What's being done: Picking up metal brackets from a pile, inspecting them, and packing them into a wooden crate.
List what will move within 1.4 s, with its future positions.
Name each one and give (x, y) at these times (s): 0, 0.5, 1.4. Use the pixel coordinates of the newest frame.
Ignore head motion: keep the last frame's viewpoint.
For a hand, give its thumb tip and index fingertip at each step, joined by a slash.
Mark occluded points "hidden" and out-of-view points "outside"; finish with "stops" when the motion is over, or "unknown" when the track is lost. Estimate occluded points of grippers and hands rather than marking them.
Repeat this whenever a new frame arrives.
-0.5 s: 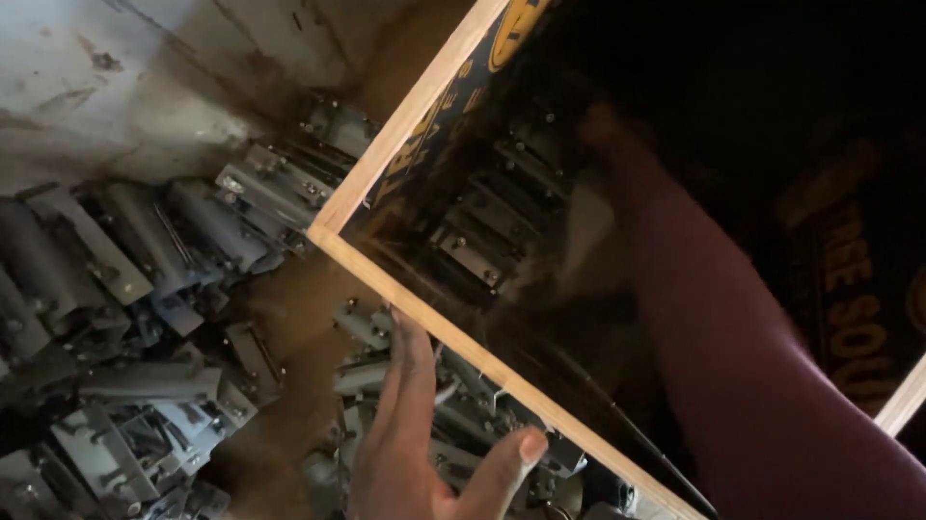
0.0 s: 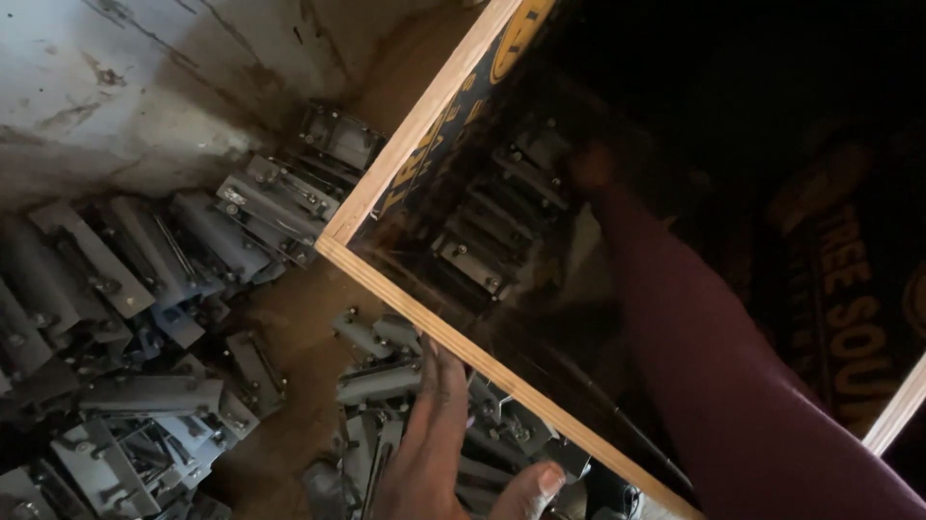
right hand: (564, 136)/(565, 142) (565, 152)/(576, 141) outside

